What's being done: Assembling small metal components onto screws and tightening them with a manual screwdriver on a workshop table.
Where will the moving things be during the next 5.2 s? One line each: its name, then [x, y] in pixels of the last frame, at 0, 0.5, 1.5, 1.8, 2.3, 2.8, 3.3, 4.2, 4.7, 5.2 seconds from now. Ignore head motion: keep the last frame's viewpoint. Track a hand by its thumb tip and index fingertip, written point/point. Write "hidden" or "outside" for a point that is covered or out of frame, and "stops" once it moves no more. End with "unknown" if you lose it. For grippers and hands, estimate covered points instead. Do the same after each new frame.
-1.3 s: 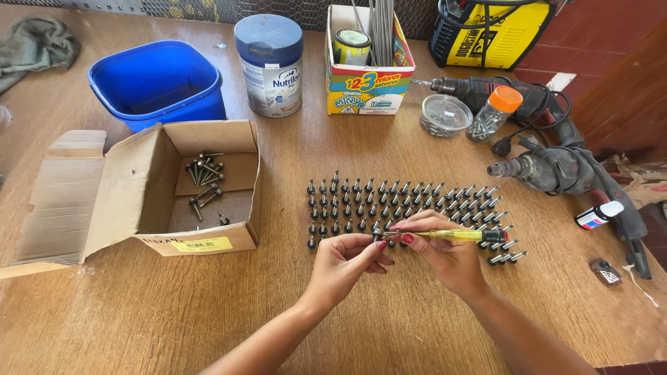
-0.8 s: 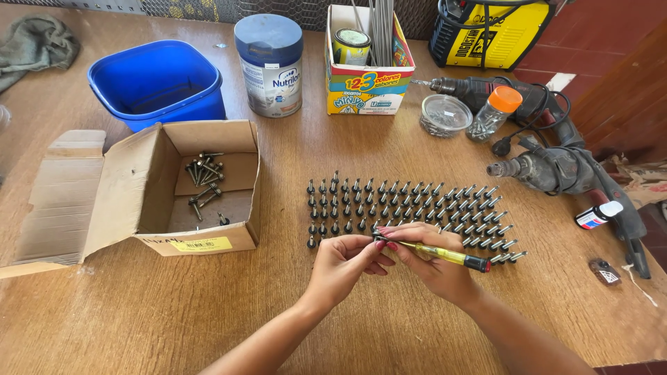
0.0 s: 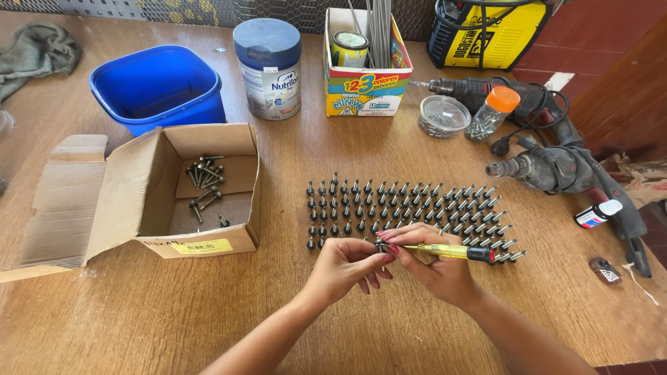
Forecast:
yellow screwdriver with black and red cap: [446, 250] [456, 241] [451, 252] [460, 252] [461, 264] [454, 259] [431, 267] [415, 275] [411, 278] [416, 282]
metal screw with washer: [381, 247] [385, 247] [380, 235] [388, 240] [380, 241] [385, 243] [384, 237] [383, 250] [388, 252] [310, 190]
left hand: [390, 258]/[392, 263] [382, 250]/[393, 261] [384, 252]/[391, 247] [383, 250]/[393, 249] [379, 245]/[389, 253] [382, 249]/[392, 254] [380, 248]/[384, 234] [387, 253]/[388, 240] [390, 258]/[390, 245] [308, 192]/[307, 184]
right hand: [395, 251]/[389, 244] [405, 246]/[399, 242] [400, 243]/[398, 227] [405, 248]/[402, 239] [399, 256]/[405, 251] [397, 255]/[396, 242] [390, 248]/[377, 237] [388, 256]/[381, 243] [384, 257]/[381, 245] [383, 261]/[386, 245]

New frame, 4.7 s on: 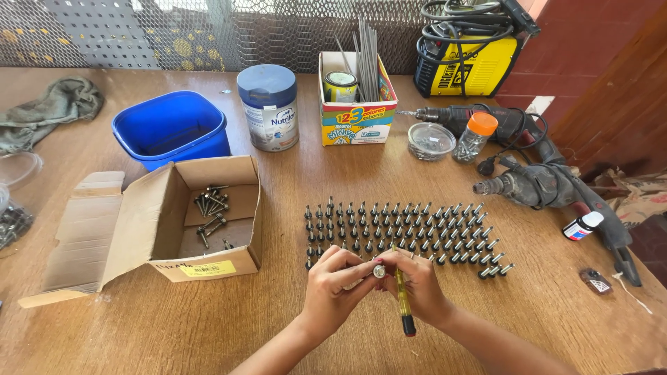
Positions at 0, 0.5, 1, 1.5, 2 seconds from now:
yellow screwdriver with black and red cap: [402, 295] [406, 299] [406, 299] [448, 279] [522, 296]
metal screw with washer: [378, 271] [303, 215] hidden hidden hidden
left hand: [380, 276]/[378, 264] [303, 217]/[301, 209] [248, 205]/[238, 215] [341, 263]/[333, 261] [335, 260]/[327, 267]
right hand: [376, 276]/[373, 264] [375, 280]/[376, 264] [375, 278]/[375, 262] [417, 252]/[419, 240] [501, 281]/[500, 265]

